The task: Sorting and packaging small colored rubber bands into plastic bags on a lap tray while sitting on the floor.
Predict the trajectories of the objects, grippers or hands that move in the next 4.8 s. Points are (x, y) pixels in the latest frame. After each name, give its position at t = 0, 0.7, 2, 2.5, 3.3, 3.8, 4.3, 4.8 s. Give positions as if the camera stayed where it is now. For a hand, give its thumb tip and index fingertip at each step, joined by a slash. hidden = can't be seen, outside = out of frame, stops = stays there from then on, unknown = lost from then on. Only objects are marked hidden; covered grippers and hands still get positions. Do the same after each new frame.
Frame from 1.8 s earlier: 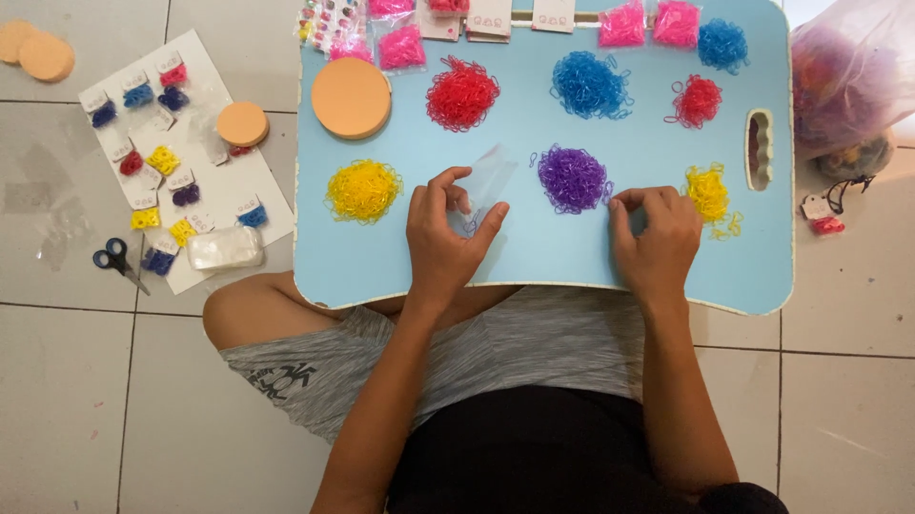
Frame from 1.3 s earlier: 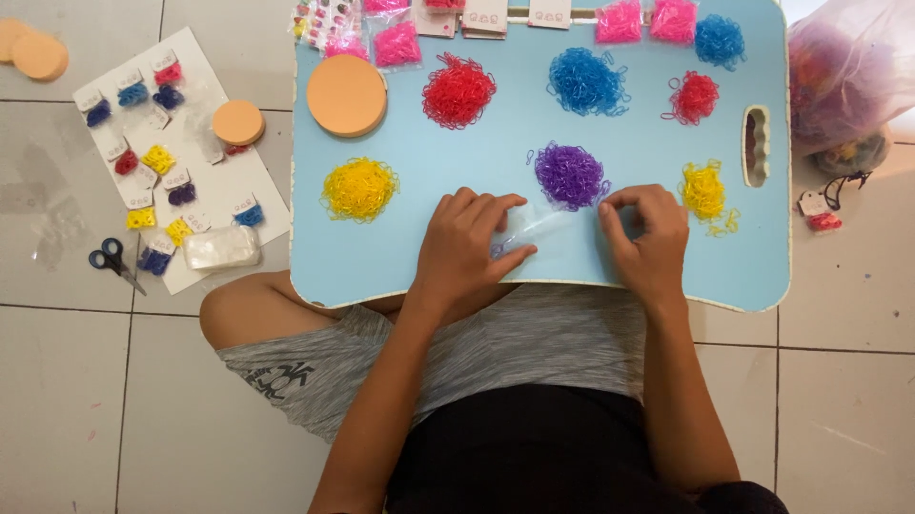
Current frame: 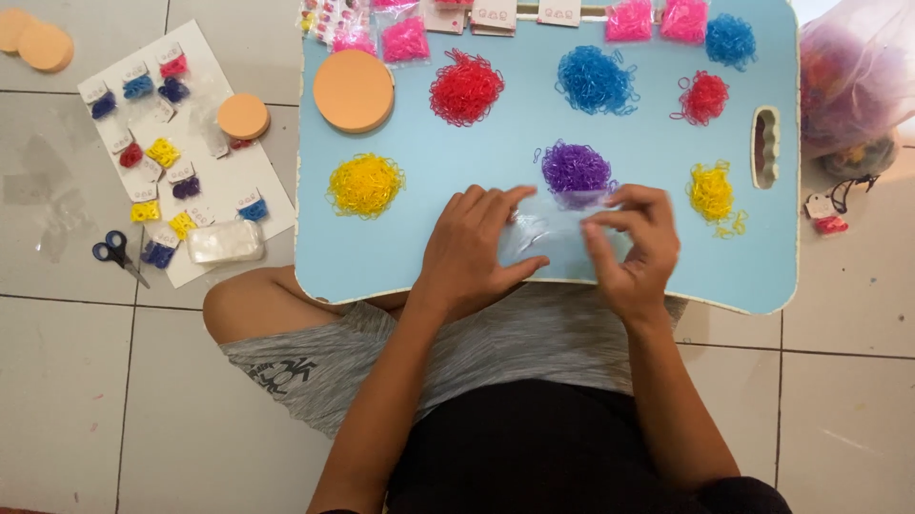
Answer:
small clear plastic bag: (555, 228) (550, 240) (527, 225) (530, 224) (456, 193) (466, 185) (495, 197) (511, 204)
left hand: (546, 259)/(534, 193) (531, 246)/(531, 211) (527, 235)/(522, 192) (526, 236)/(523, 191) (487, 197)/(459, 166) (495, 197)/(459, 167) (514, 211)/(486, 175) (521, 220)/(499, 181)
right hand: (586, 219)/(586, 222) (577, 242)/(565, 217) (618, 197)/(617, 199) (586, 200)/(568, 202) (629, 196)/(634, 180) (618, 196)/(617, 189) (614, 198)/(616, 198) (607, 205)/(608, 204)

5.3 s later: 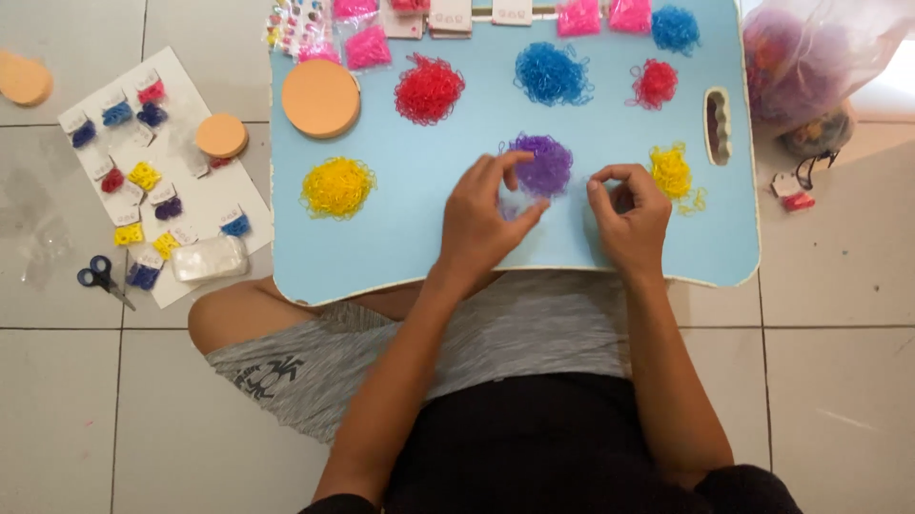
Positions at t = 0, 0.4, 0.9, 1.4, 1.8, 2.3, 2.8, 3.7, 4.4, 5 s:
small clear plastic bag: (532, 193) (533, 201) (528, 203) (551, 208) (553, 207) (545, 208) (468, 163) (533, 210) (532, 213) (471, 174)
left hand: (546, 207)/(530, 157) (537, 216)/(527, 179) (534, 215)/(520, 174) (553, 237)/(539, 175) (559, 242)/(539, 170) (546, 239)/(539, 180) (493, 186)/(444, 145) (540, 227)/(518, 163) (535, 229)/(530, 173) (488, 194)/(462, 155)
right hand: (594, 178)/(595, 178) (626, 172)/(621, 174) (567, 178)/(562, 170) (574, 189)/(575, 192) (587, 187)/(587, 194) (584, 189)/(578, 169) (566, 194)/(570, 187) (603, 190)/(606, 192) (564, 204)/(552, 204) (562, 189)/(570, 174)

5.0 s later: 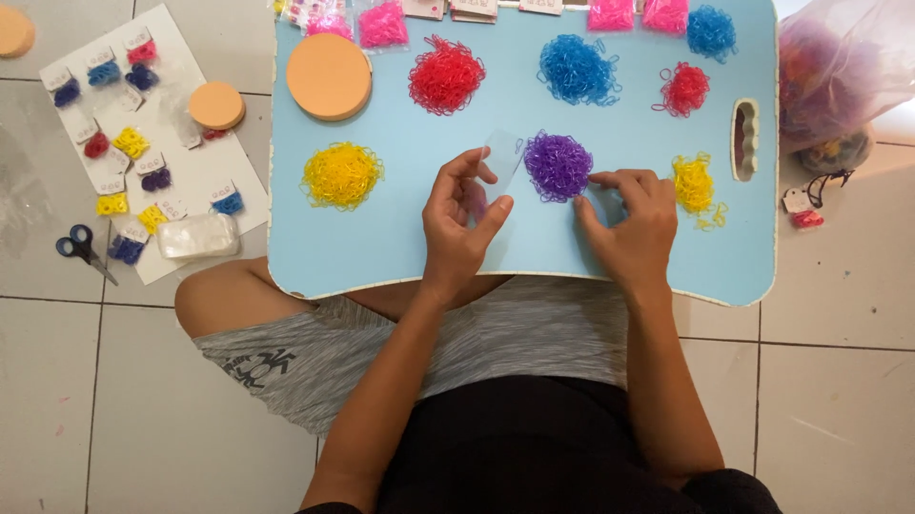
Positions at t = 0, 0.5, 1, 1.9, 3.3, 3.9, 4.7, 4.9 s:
small clear plastic bag: (490, 174) (493, 176) (496, 179) (547, 205) (536, 204) stops
left hand: (507, 198)/(483, 153) (512, 199)/(487, 155) (517, 198)/(492, 156) (545, 226)/(545, 179) (542, 218)/(535, 173) stops
right hand: (581, 195)/(592, 180) (578, 198)/(585, 187) (593, 191)/(592, 190) (630, 183)/(626, 188) (633, 186)/(626, 173) (614, 186)/(614, 182) (614, 178)/(611, 177) (613, 178)/(610, 181)

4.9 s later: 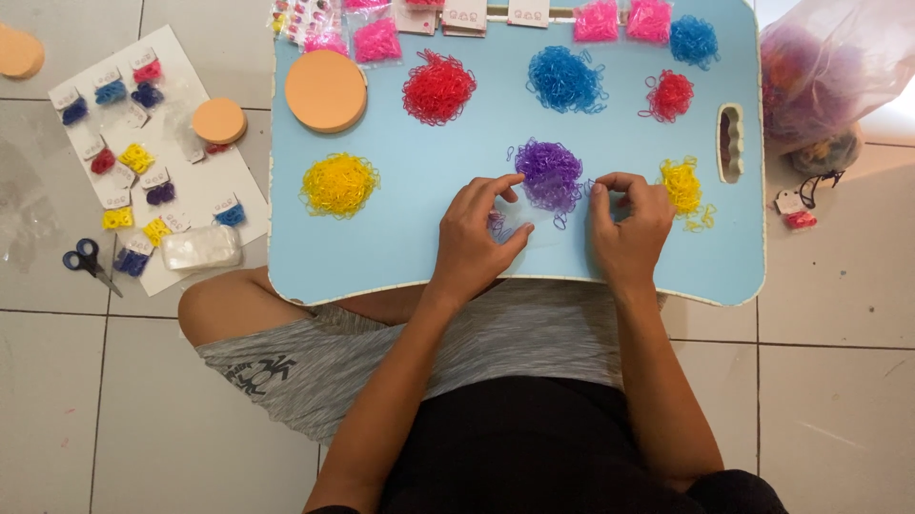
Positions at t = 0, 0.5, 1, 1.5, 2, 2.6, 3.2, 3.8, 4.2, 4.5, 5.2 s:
small clear plastic bag: (523, 214) (539, 224) (544, 240) (566, 243) (549, 263) (522, 194) (530, 198) (567, 245) (567, 243) (581, 227) (571, 221)
small clump of purple rubber bands: (588, 187) (569, 210) hidden hidden hidden hidden hidden hidden hidden hidden hidden
left hand: (527, 226)/(524, 178) (527, 236)/(536, 191) (545, 254)/(552, 193) (546, 238)/(560, 213) (553, 278)/(556, 244) (524, 217)/(506, 214) (529, 227)/(510, 201) (550, 264)/(553, 231) (551, 262)/(551, 235) (541, 246)/(545, 209) (549, 243)/(544, 188)
right hand: (600, 183)/(598, 185) (575, 209)/(568, 208) (566, 236)/(562, 244) (599, 230)/(598, 256) (564, 253)/(572, 274) (540, 227)/(548, 205) (541, 232)/(541, 232) (584, 246)/(590, 233) (586, 240)/(595, 243) (610, 227)/(620, 240) (592, 226)/(598, 236)

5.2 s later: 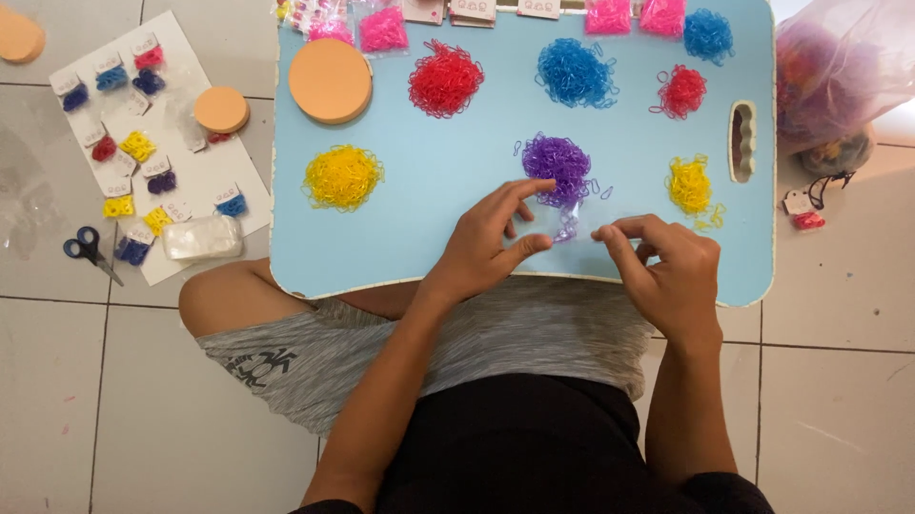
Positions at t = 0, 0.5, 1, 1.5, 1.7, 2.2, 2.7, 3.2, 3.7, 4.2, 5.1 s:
small clear plastic bag: (579, 218) (554, 247) (514, 193) (543, 220) (544, 222) (548, 233) (562, 240) (561, 243) (509, 190) (548, 222) (550, 228)
purple rubber band: (605, 191) (605, 191) (605, 191) (613, 195) (624, 201) hidden hidden hidden hidden hidden hidden
left hand: (557, 241)/(553, 185) (559, 276)/(567, 217) (532, 223)/(510, 169) (546, 247)/(535, 201) (547, 250)/(541, 204) (554, 251)/(545, 210) (566, 277)/(560, 222) (562, 266)/(558, 218) (528, 218)/(510, 177) (552, 250)/(542, 200) (559, 257)/(553, 199)
right hand: (601, 224)/(606, 234) (555, 262)/(555, 266) (625, 200)/(626, 176) (621, 196)/(617, 197) (626, 202)/(626, 198) (570, 242)/(579, 223) (590, 228)/(585, 234) (593, 239)/(583, 231) (611, 204)/(613, 184) (626, 187)/(620, 192) (558, 255)/(565, 229)

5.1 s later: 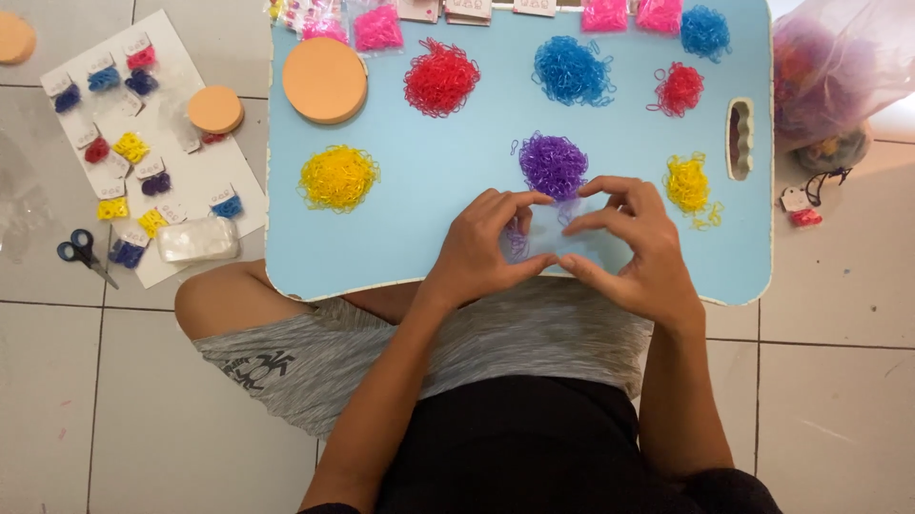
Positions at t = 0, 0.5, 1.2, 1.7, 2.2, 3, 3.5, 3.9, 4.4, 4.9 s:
small clear plastic bag: (548, 228) (563, 216) (567, 236) (552, 237) (544, 225) (532, 214) (542, 221) (550, 225) stops
purple rubber band: hidden hidden hidden hidden hidden (577, 210) (593, 208) (607, 216) (608, 227) (612, 222)
left hand: (557, 257)/(550, 200) (525, 213)/(540, 178) (542, 233)/(548, 188) (563, 273)/(556, 194) (551, 255)/(544, 203) (545, 246)/(525, 193) (553, 252)/(536, 198) (553, 254)/(541, 200) (556, 253)/(545, 203) (556, 258)/(547, 207)
right hand: (556, 256)/(563, 230) (614, 235)/(581, 244) (602, 243)/(555, 220) (597, 234)/(561, 230) (691, 216)/(613, 199) (581, 206)/(586, 204) (600, 207)/(600, 209) (613, 222)/(616, 224) stops

